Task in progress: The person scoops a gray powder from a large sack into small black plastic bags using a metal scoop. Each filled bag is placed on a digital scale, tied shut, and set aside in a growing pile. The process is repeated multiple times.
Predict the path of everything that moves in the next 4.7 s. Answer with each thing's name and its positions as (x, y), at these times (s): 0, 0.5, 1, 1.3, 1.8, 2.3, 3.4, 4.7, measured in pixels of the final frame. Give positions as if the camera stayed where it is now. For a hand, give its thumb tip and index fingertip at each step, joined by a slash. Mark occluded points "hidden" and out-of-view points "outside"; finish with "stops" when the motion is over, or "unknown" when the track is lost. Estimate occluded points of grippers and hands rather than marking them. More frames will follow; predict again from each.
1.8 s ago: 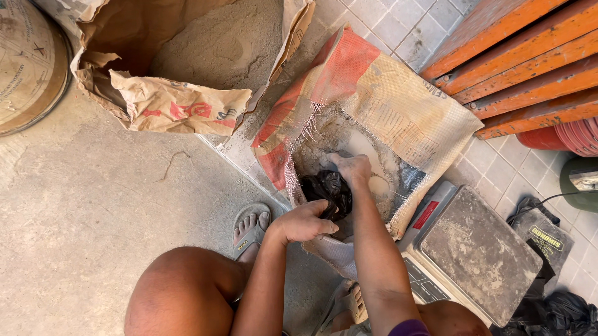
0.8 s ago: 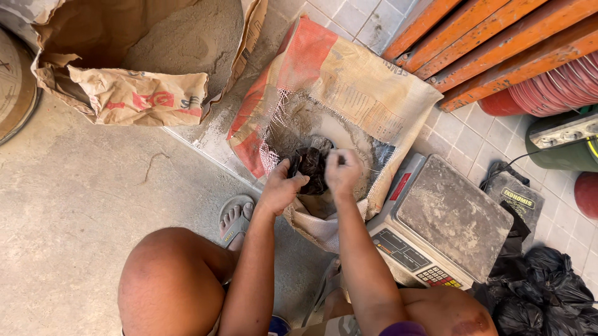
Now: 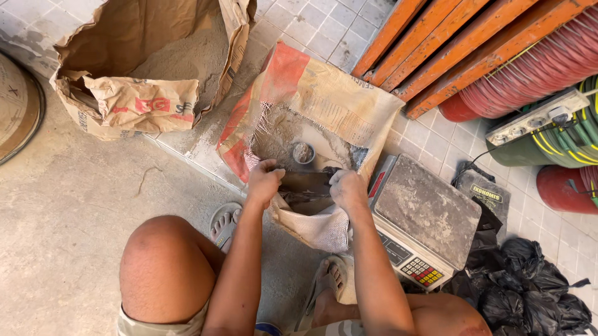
small black plastic bag: (306, 189) (307, 178) (303, 176) (297, 184) (285, 198) (289, 204) (292, 186) (318, 173)
gray cylindrical scoop cup: (302, 154) (302, 154) (316, 145) (308, 154) (291, 182) (291, 179) (306, 176) (323, 151)
left hand: (281, 172)/(275, 163) (294, 183)/(297, 165) (289, 180)/(289, 164) (276, 166)/(268, 156) (279, 171)/(279, 159) (274, 167)/(274, 155) (284, 171)/(285, 159) (322, 135)/(320, 135)
right hand: (336, 187)/(330, 184) (313, 160)/(324, 140) (301, 156)/(321, 134) (295, 169)/(314, 138) (290, 202)/(291, 172) (282, 201)/(287, 172) (316, 180)/(305, 165) (339, 160)/(339, 161)

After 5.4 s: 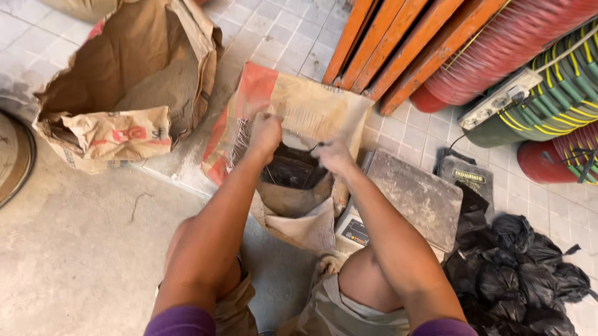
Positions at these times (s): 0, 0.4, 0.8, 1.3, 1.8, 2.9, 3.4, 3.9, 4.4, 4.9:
small black plastic bag: (294, 168) (296, 168) (366, 175) (446, 195) (435, 198) (380, 172) (290, 195) (279, 190) (267, 193) (277, 194)
gray cylindrical scoop cup: (296, 158) (296, 158) (296, 158) (296, 158) (296, 158) (296, 158) (296, 158) (287, 160) (258, 153) (267, 138)
left hand: (279, 117)/(276, 118) (302, 139)/(297, 132) (377, 147)/(374, 138) (459, 175)/(459, 163) (438, 188)/(441, 172) (375, 140)/(374, 143) (283, 177)/(280, 178) (277, 191)/(275, 189) (273, 188)/(268, 185) (269, 183)/(270, 185)
right hand: (313, 154)/(315, 156) (313, 150)/(315, 152) (395, 153)/(398, 156) (475, 186)/(479, 190) (446, 197)/(460, 194) (413, 152)/(417, 156) (308, 160)/(302, 165) (286, 175)/(294, 147) (250, 163)/(265, 149) (257, 152)/(268, 132)

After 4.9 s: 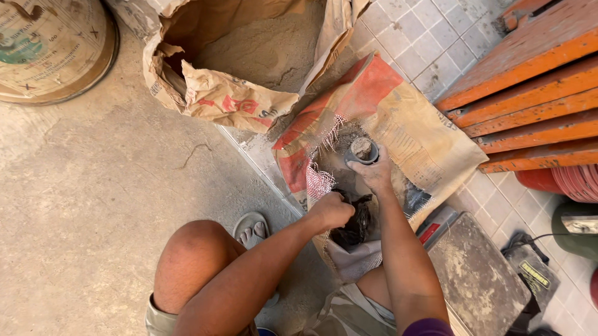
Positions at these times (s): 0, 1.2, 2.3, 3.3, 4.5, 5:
small black plastic bag: (352, 224) (354, 227) (359, 226) (386, 243) (528, 317) (536, 321)
gray cylindrical scoop cup: (362, 152) (366, 208) (375, 182) stops
left hand: (352, 212)/(346, 208) (370, 207)/(362, 193) (378, 240)/(373, 230) (395, 224)/(390, 215) (542, 309)/(534, 290) (554, 315)/(539, 294)
right hand: (345, 163)/(365, 146) (368, 230)/(372, 200) (365, 205)/(374, 221) (418, 234)/(416, 232) (548, 325)/(557, 327) (557, 329)/outside

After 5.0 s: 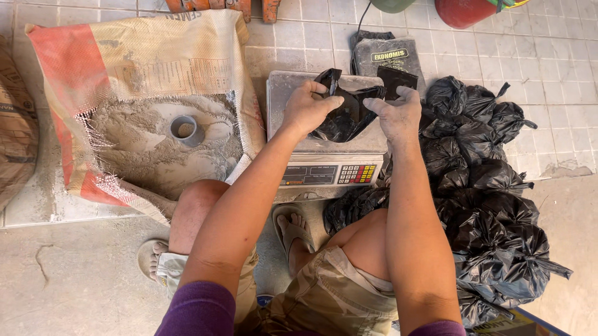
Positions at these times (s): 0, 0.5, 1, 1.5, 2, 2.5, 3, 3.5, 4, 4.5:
small black plastic bag: (348, 112) (346, 114) (342, 110) (215, 152) (186, 178) (158, 188) (173, 189) (178, 191) (149, 219) (157, 216)
gray cylindrical scoop cup: (186, 130) (186, 130) (186, 130) (186, 130) (186, 130) (177, 133) (184, 141) (185, 131) (185, 176) (178, 171)
left hand: (337, 99)/(325, 92) (344, 100)/(332, 93) (337, 86)/(334, 88) (177, 112)/(184, 116) (149, 185)/(149, 183) (150, 190)/(152, 188) (156, 193)/(154, 185) (156, 191)/(153, 183) (112, 194)/(126, 192) (111, 187)/(132, 184)
right hand: (365, 100)/(398, 90) (367, 100)/(397, 91) (360, 85)/(361, 90) (239, 122)/(239, 115) (202, 136)/(206, 124) (159, 153)/(172, 123) (185, 138)/(181, 126) (172, 164)/(171, 128) (182, 203)/(180, 174) (166, 203)/(171, 177)

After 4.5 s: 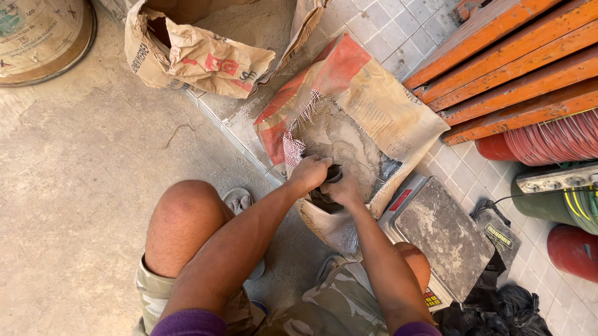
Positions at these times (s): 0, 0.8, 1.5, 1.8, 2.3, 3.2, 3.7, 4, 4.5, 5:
small black plastic bag: (323, 196) (320, 197) (333, 187) (335, 186) (337, 193) (394, 189) (497, 242) (509, 263) (499, 264) (503, 266)
gray cylindrical scoop cup: (333, 175) (324, 184) (366, 145) (371, 147) (358, 165) stops
left hand: (330, 158)/(325, 162) (329, 161)/(320, 165) (333, 167)/(325, 174) (333, 174)/(329, 189) (337, 178)/(333, 188) (408, 154)/(400, 156) (523, 221)/(516, 217) (526, 249)/(524, 244) (508, 254)/(500, 247) (515, 256)/(507, 251)
right hand: (319, 189)/(330, 175) (320, 193)/(321, 172) (368, 150)/(367, 137) (361, 159)/(378, 133) (344, 173)/(355, 186) (424, 187)/(424, 190) (530, 249)/(536, 251) (529, 267)/(534, 270) (511, 269)/(524, 279) (516, 268)/(535, 283)

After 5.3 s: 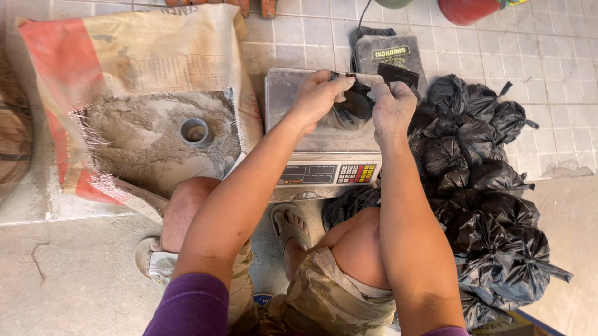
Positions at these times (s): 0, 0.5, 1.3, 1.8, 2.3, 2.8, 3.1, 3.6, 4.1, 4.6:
small black plastic bag: (353, 105) (209, 153) (154, 181) (177, 184) (171, 199) (166, 203) (174, 198) (158, 197) (158, 210) (144, 208)
gray cylindrical scoop cup: (195, 133) (194, 131) (193, 128) (142, 147) (177, 171) (181, 173) (158, 173) (166, 113) (167, 181) (183, 166)
left hand: (352, 80)/(344, 87) (172, 125)/(169, 122) (127, 189)/(126, 181) (148, 182)/(149, 175) (157, 188)/(156, 176) (151, 183)/(151, 177) (154, 192)/(147, 177) (142, 197)/(135, 182) (134, 194)/(142, 187) (107, 177)/(134, 186)
right hand: (378, 86)/(377, 92) (229, 109)/(236, 115) (184, 136)/(193, 117) (142, 179)/(130, 132) (182, 190)/(175, 167) (190, 189)/(182, 184) (165, 199)/(137, 166) (170, 130)/(161, 105) (162, 213)/(165, 188) (166, 193)/(159, 174)

